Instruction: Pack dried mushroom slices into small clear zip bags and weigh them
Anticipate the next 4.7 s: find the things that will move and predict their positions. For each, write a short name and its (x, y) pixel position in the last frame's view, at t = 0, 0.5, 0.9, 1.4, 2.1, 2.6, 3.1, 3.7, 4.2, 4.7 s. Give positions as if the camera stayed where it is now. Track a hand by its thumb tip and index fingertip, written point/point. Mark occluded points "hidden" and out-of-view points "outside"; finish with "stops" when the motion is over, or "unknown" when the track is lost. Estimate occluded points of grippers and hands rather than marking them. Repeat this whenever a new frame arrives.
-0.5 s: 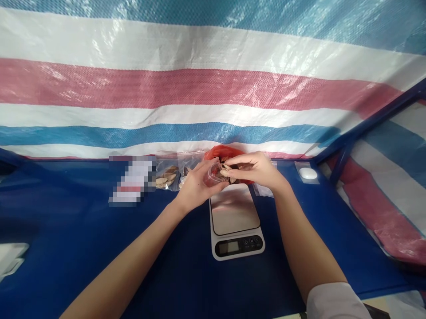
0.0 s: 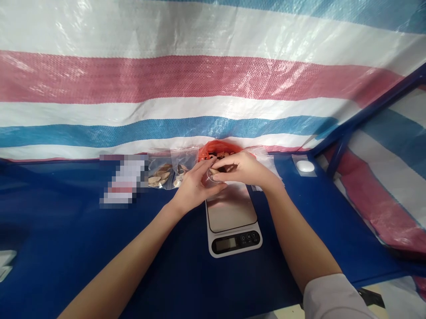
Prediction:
small clear zip bag: (210, 178) (208, 177) (207, 172) (204, 179) (201, 173) (202, 174) (202, 174) (202, 175) (205, 178) (203, 181)
pinch of dried mushroom slices: hidden hidden hidden hidden hidden hidden hidden hidden (238, 156) (223, 166)
left hand: (226, 186)/(219, 156) (216, 180)/(215, 154) (219, 177)/(212, 153) (222, 179)/(215, 155) (217, 175)/(210, 153) (218, 176)/(212, 155) (220, 177)/(214, 155) (220, 178)/(215, 156) (221, 180)/(216, 157) (221, 180)/(219, 161)
right hand: (215, 175)/(213, 177) (213, 175)/(214, 180) (219, 169)/(213, 165) (220, 166)/(219, 170) (234, 174)/(231, 178) (233, 165)/(229, 165) (235, 168)/(233, 169) (234, 163)/(230, 165) (235, 157)/(231, 157) (216, 169)/(212, 171)

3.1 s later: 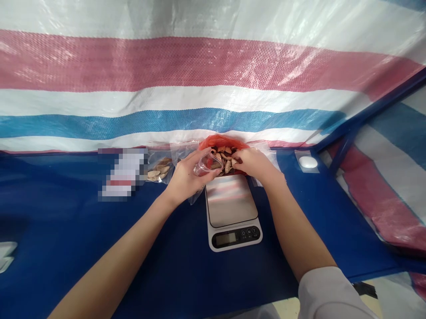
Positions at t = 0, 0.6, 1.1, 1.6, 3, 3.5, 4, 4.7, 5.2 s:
small clear zip bag: (202, 168) (202, 170) (205, 173) (203, 175) (198, 177) stops
pinch of dried mushroom slices: hidden hidden (240, 151) (224, 160) hidden hidden hidden hidden hidden
right hand: (236, 163)/(234, 164) (235, 158)/(231, 160) (236, 152)/(233, 152) (217, 164)/(213, 165) (218, 163)/(214, 161) (229, 157)/(228, 157) (231, 162)/(229, 161) (234, 162)/(232, 165) (234, 162)/(228, 164)

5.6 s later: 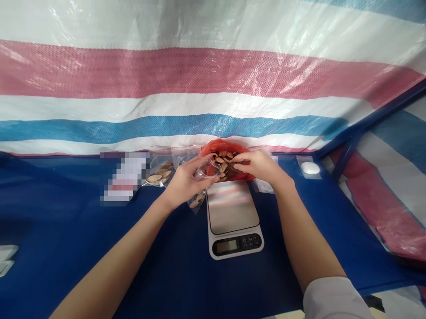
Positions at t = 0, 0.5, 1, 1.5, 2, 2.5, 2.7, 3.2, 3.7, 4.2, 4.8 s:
small clear zip bag: (200, 183) (205, 184) (203, 185) (205, 187) (199, 195) (207, 201) (221, 200) (236, 202) (235, 199) (231, 196) (231, 196)
pinch of dried mushroom slices: (238, 164) (228, 170) (223, 172) (227, 172) hidden hidden hidden hidden hidden hidden hidden
left hand: (219, 180)/(215, 155) (225, 184)/(227, 168) (225, 184)/(222, 158) (225, 187)/(216, 154) (201, 179)/(203, 177) (211, 183)/(209, 174) (213, 195)/(210, 173) (225, 210)/(228, 190) (221, 206)/(222, 186) (200, 215)/(198, 193) (199, 213)/(196, 192)
right hand: (236, 165)/(230, 166) (222, 172)/(214, 175) (216, 176)/(208, 177) (218, 176)/(215, 182) (217, 180)/(210, 182) (224, 190)/(220, 192) (236, 187)/(230, 183) (255, 194)/(250, 188) (262, 189)/(258, 187) (262, 200)/(258, 188) (262, 201)/(257, 186)

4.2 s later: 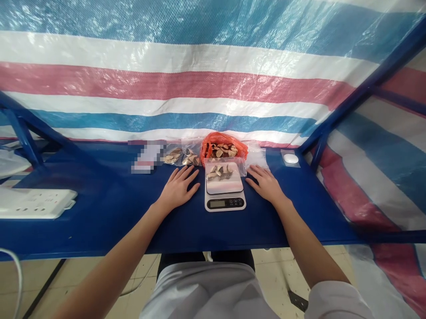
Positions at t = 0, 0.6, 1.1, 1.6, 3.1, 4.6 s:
left hand: (198, 183)/(198, 170) (198, 184)/(197, 170) (199, 183)/(198, 170) (197, 180)/(197, 171) (223, 146)/(225, 150) (214, 148)/(215, 152)

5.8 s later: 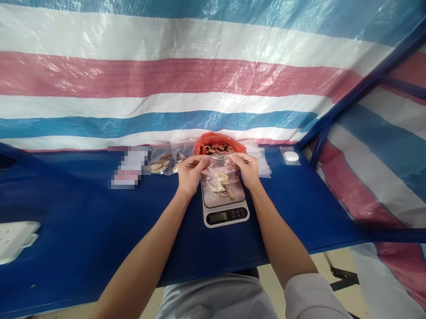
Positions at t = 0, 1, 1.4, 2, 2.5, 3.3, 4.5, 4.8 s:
left hand: (208, 157)/(208, 158) (215, 160)/(215, 163) (217, 162)/(216, 163) (216, 163)/(215, 163) (218, 165)/(217, 164) (222, 167)/(218, 167) (215, 163)/(215, 167) (215, 164)/(213, 168)
right hand: (230, 155)/(229, 158) (227, 157)/(226, 159) (224, 160)/(223, 163) (226, 160)/(225, 164) (225, 163)/(223, 166) (224, 165)/(224, 172) (223, 163)/(222, 166) (222, 164)/(221, 165)

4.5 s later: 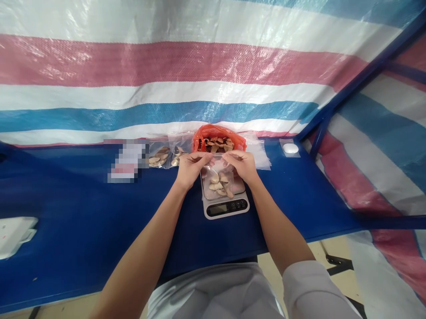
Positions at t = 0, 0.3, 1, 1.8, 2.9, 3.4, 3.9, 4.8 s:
small clear zip bag: (218, 178) (219, 179) (220, 178) (198, 167) (158, 144) (158, 149) stops
left hand: (214, 155)/(214, 159) (214, 156)/(212, 161) (216, 157)/(215, 160) (185, 145)/(188, 152) (162, 170)/(168, 155) (161, 164)/(169, 152) (165, 164)/(169, 153) (196, 183)/(194, 169)
right hand: (222, 155)/(221, 158) (221, 156)/(220, 158) (226, 156)/(224, 160) (206, 148)/(204, 145) (168, 138)/(164, 131) (175, 161)/(171, 155) (178, 160)/(173, 156) (248, 170)/(244, 162)

